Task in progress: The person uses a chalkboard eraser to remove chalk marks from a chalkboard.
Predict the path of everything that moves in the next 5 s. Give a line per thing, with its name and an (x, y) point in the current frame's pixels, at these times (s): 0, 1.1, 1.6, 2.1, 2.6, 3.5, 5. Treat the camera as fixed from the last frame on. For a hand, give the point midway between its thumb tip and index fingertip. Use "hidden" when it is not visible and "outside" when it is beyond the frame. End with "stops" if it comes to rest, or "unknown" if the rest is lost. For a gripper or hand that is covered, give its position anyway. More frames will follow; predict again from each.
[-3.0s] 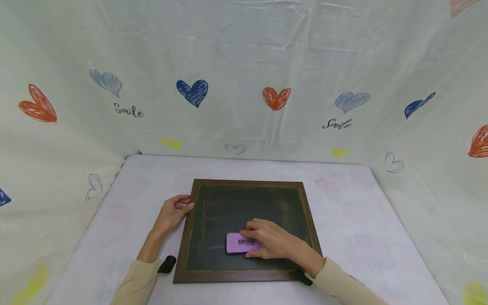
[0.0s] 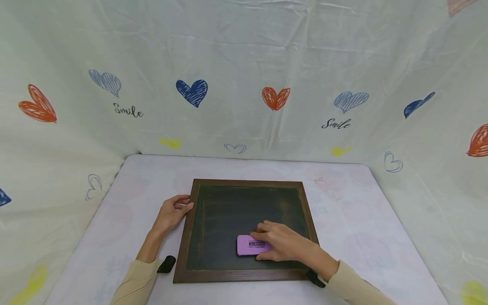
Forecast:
purple chalkboard eraser: (255, 245) (273, 241) (281, 225) (287, 213) (294, 202) (311, 188) (329, 188)
right hand: (251, 251) (269, 245) (277, 231) (284, 218) (291, 207) (310, 192) (328, 190)

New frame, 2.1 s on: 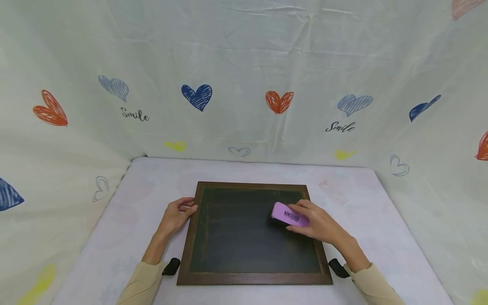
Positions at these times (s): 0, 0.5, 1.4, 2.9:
purple chalkboard eraser: (291, 216) (297, 205) (315, 191) (333, 191)
right hand: (288, 221) (295, 210) (314, 195) (332, 193)

